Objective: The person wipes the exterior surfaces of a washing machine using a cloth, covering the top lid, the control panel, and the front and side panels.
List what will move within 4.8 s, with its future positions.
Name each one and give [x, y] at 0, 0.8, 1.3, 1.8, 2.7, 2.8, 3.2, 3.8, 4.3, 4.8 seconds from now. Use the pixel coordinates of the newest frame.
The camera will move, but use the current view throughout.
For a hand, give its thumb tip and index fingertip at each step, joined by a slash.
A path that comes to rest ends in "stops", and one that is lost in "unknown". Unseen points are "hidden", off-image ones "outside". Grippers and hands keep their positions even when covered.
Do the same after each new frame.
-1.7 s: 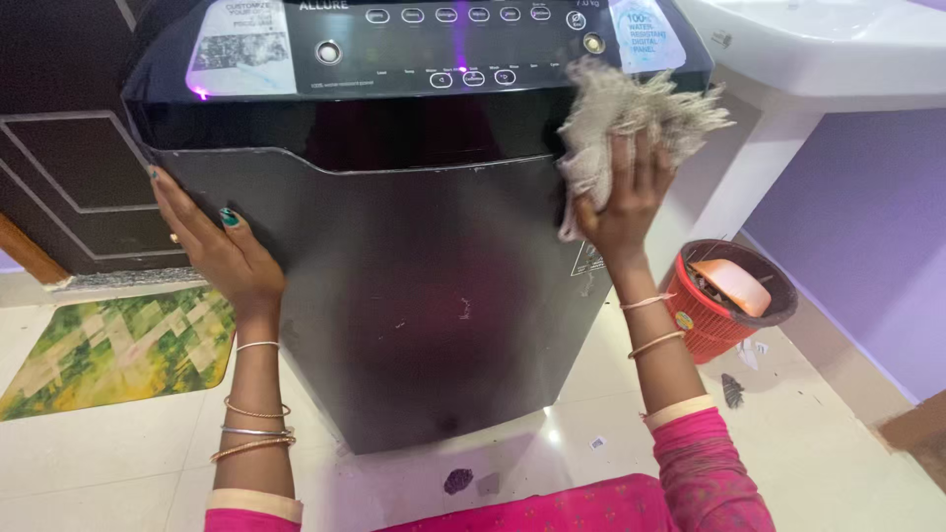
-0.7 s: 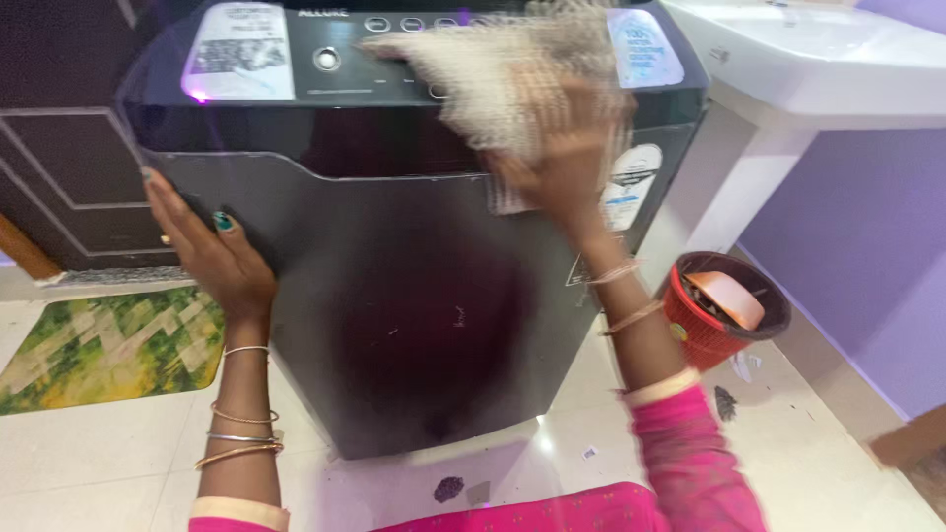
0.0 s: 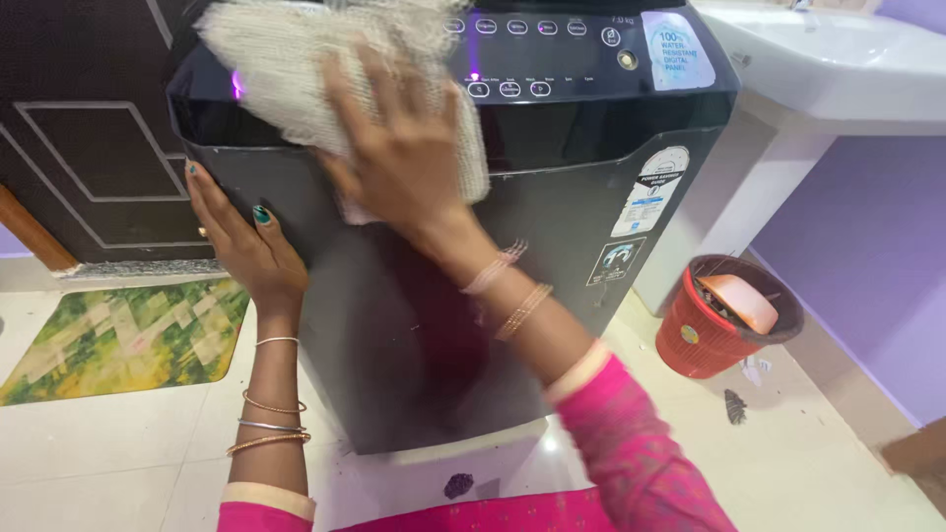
off-white frayed woven cloth: [347, 89] [686, 73] [626, 277] [711, 134] [214, 105] [267, 124] [645, 101] [367, 166] [388, 397] [289, 147]
left hand: [258, 207]/[197, 166] [260, 210]/[198, 171] [266, 208]/[206, 179] [257, 207]/[195, 173] [252, 206]/[192, 168] [253, 202]/[193, 165] [262, 215]/[179, 184] [378, 400]/[328, 379] [321, 426]/[312, 405] [333, 419]/[340, 392]
right hand: [320, 153]/[330, 56] [657, 66]/[695, 21] [594, 277]/[635, 266] [653, 155]/[720, 124] [180, 140]/[153, 44] [248, 188]/[218, 102] [595, 157]/[645, 89] [357, 233]/[343, 172] [393, 421]/[357, 420] [262, 217]/[223, 139]

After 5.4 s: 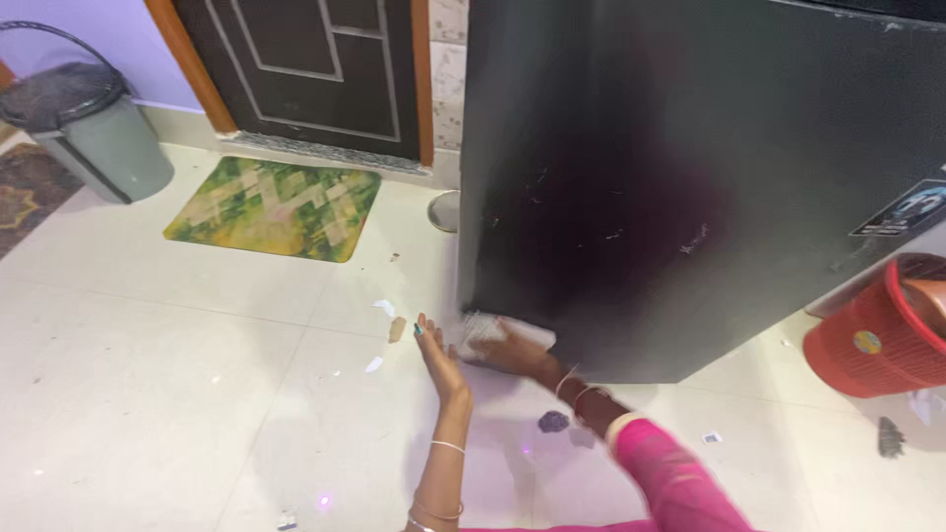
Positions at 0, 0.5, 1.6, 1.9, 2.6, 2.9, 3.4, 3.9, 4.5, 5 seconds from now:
off-white frayed woven cloth: [503, 334] [552, 234] [608, 245] [854, 75] [602, 356] [783, 171] [744, 298] [705, 315] outside [654, 374]
left hand: [422, 333]/[420, 317] [434, 331]/[430, 311] [516, 327]/[467, 292] [551, 342]/[526, 294] [542, 336]/[525, 294] [541, 340]/[523, 300] [547, 345]/[518, 300] [544, 349]/[514, 304] [544, 354]/[507, 308] [549, 354]/[519, 303]
right hand: [489, 359]/[470, 343] [545, 276]/[525, 246] [612, 278]/[602, 245] [727, 115]/[835, 49] [609, 345]/[629, 360] [691, 188]/[773, 165] [713, 292]/[753, 308] [703, 308]/[733, 328] [873, 174]/outside [684, 362]/[688, 382]

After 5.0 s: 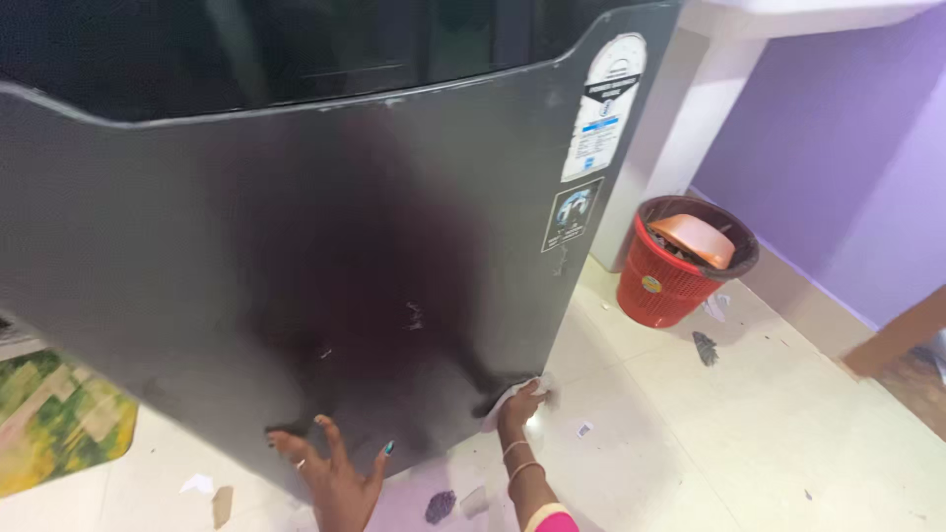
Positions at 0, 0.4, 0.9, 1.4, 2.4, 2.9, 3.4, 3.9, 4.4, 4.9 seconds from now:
off-white frayed woven cloth: [520, 395] [577, 239] [364, 84] [196, 149] outside outside outside outside [597, 227] [531, 385]
left hand: [387, 450]/[321, 417] [380, 448]/[318, 418] [367, 443]/[292, 435] [363, 448]/[285, 444] [362, 462]/[298, 438] [353, 467]/[289, 431] [236, 425]/[124, 420] [242, 72]/outside [249, 113]/outside [245, 107]/outside
right hand: [539, 372]/[553, 386] [532, 258]/[579, 244] [307, 203]/[290, 96] [232, 257]/[178, 176] outside outside outside outside [581, 226]/[617, 221] [556, 350]/[545, 353]

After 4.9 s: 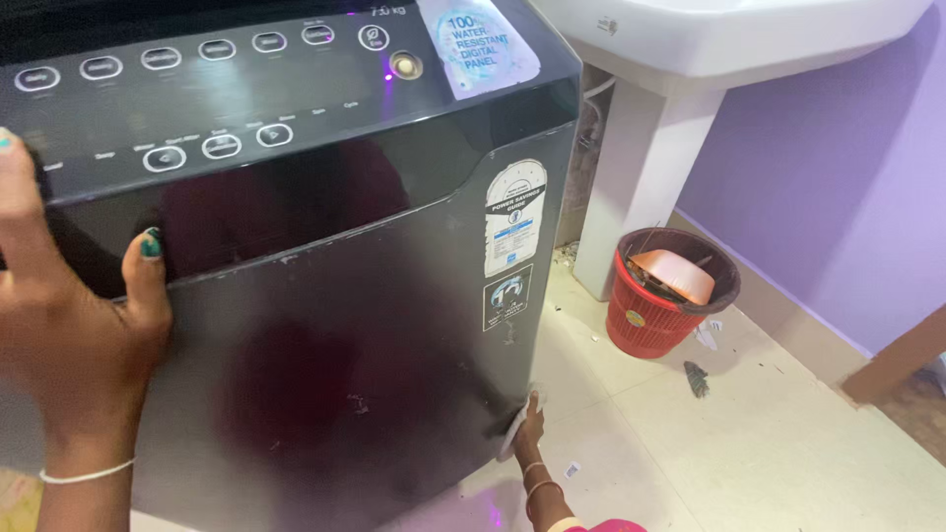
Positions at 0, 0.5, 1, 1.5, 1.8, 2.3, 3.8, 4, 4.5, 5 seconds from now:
off-white frayed woven cloth: [517, 424] [526, 286] [567, 67] [510, 389] [505, 400] [549, 80] [22, 394] [171, 454] [256, 516] [384, 513]
left hand: [139, 243]/[16, 172] [125, 267]/[2, 185] [114, 273]/outside [116, 266]/[6, 195] [111, 270]/[2, 197] [90, 249]/outside outside outside outside outside
right hand: [539, 388]/[531, 388] [476, 307]/[530, 285] [542, 84]/[601, 26] [482, 398]/[524, 385] [500, 397]/[536, 390] [477, 137]/[517, 50] [6, 474]/outside [162, 517]/[113, 498] outside [413, 505]/[388, 525]

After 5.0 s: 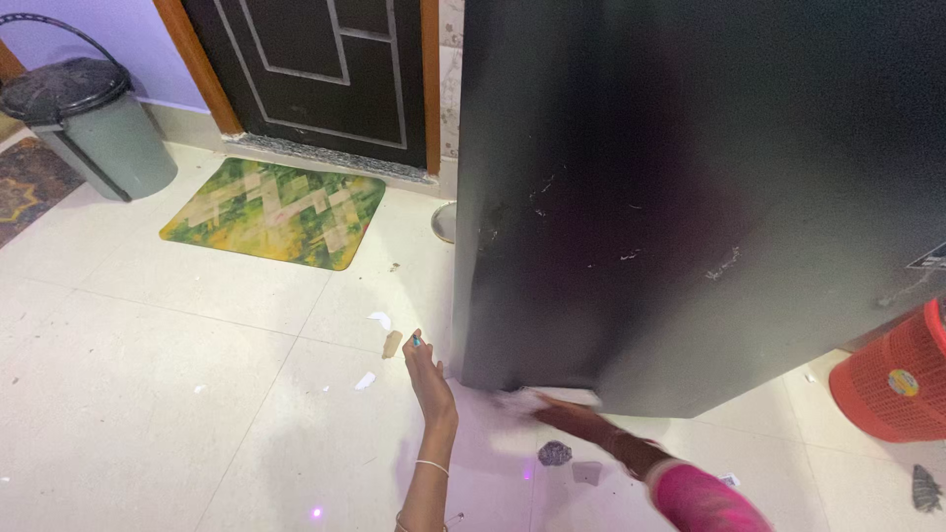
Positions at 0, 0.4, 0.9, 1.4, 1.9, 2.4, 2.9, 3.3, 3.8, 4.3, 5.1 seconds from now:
off-white frayed woven cloth: [540, 399] [528, 379] [480, 221] outside [859, 177] [503, 264] [829, 320] [513, 328] [578, 406] [611, 392] outside
left hand: [421, 342]/[418, 330] [414, 341]/[407, 330] [456, 353]/[414, 331] [486, 361]/[445, 336] [489, 371]/[455, 336] [478, 368]/[445, 338] [483, 375]/[449, 339] [473, 364]/[455, 333] [433, 354]/[431, 344] [452, 354]/[452, 337] [497, 360]/[451, 329]
right hand: [567, 408]/[538, 410] [540, 399]/[508, 394] [473, 262]/[451, 223] outside [742, 202]/[863, 186] [505, 325]/[499, 283] [773, 319]/[839, 317] [477, 343]/[480, 313] [582, 424]/[556, 414] [618, 405]/[587, 401] [565, 3]/outside

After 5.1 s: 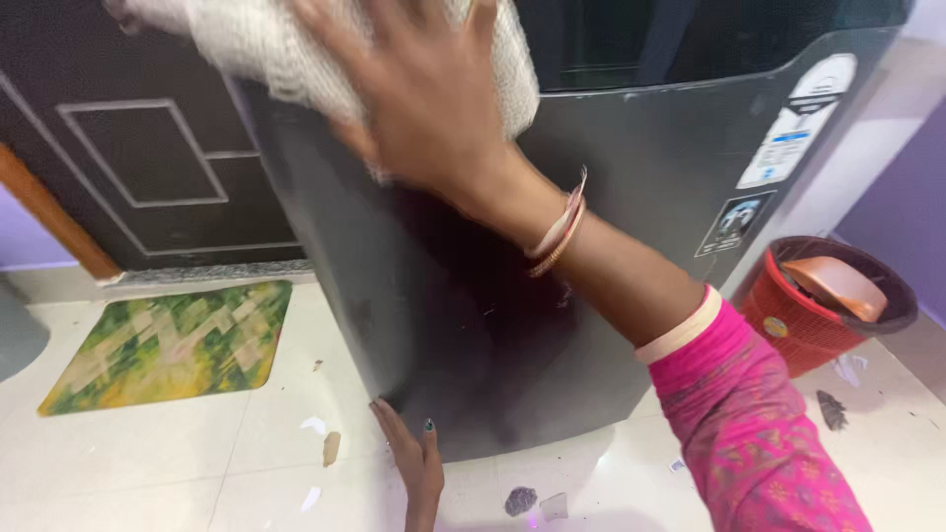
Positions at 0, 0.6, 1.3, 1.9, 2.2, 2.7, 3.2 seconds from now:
off-white frayed woven cloth: [355, 59] [845, 21] [561, 85] [616, 30] [813, 0] [674, 4] [762, 4]
left hand: [429, 419]/[379, 402] [433, 429]/[380, 411] [432, 431]/[374, 419] [432, 433]/[376, 415] [418, 434]/[375, 409] [484, 163]/[437, 95] outside
right hand: [340, 110]/[319, 5] outside [494, 192]/[510, 106] [576, 77]/outside [761, 25]/outside [586, 30]/outside [697, 14]/outside

